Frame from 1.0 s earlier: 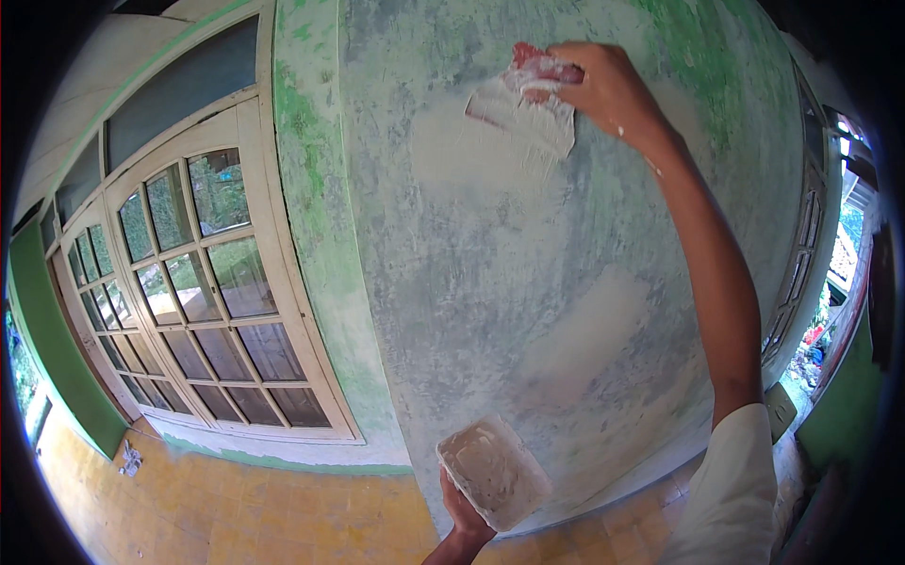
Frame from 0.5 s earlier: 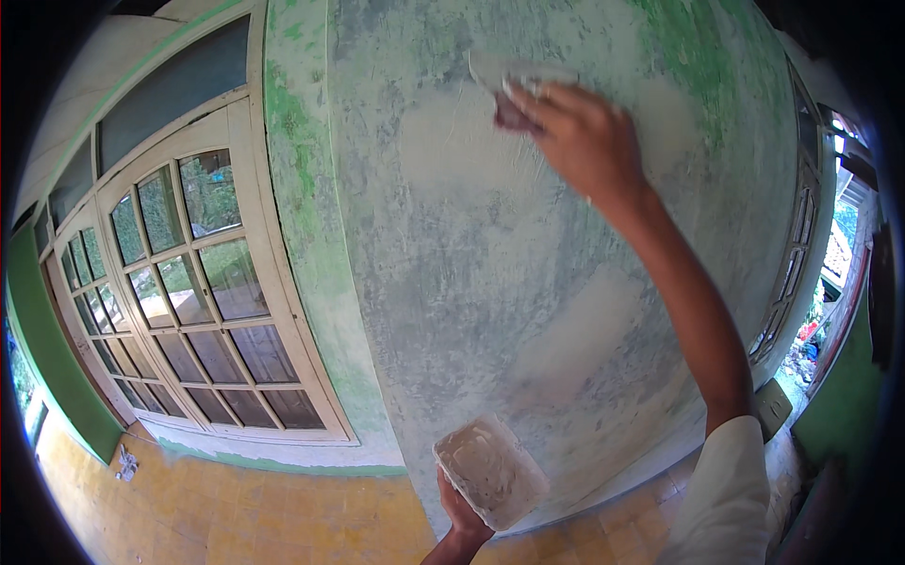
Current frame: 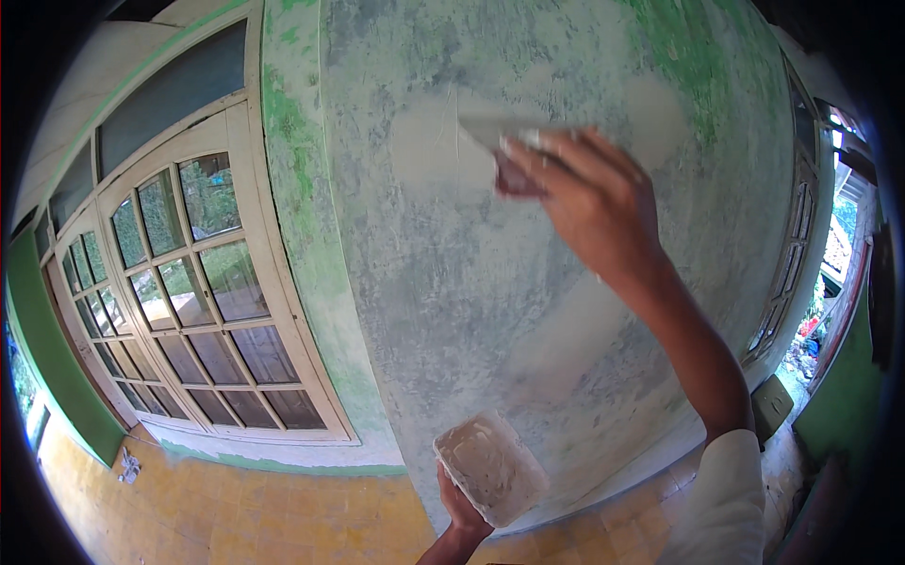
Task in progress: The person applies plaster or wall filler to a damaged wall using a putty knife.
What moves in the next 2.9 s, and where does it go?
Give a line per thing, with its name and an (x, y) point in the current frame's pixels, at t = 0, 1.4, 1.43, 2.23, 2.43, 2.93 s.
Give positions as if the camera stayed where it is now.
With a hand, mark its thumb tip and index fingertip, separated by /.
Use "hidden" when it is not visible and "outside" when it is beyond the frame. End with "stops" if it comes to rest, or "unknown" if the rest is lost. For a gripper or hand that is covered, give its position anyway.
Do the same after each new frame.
putty knife with red handle: (509, 150) (499, 138) (496, 162) (448, 66) (443, 58) (477, 291)
right hand: (540, 177)/(512, 150) (517, 158)/(490, 128) (521, 184)/(495, 155) (456, 55)/(452, 38) (456, 69)/(450, 54) (481, 292)/(474, 280)

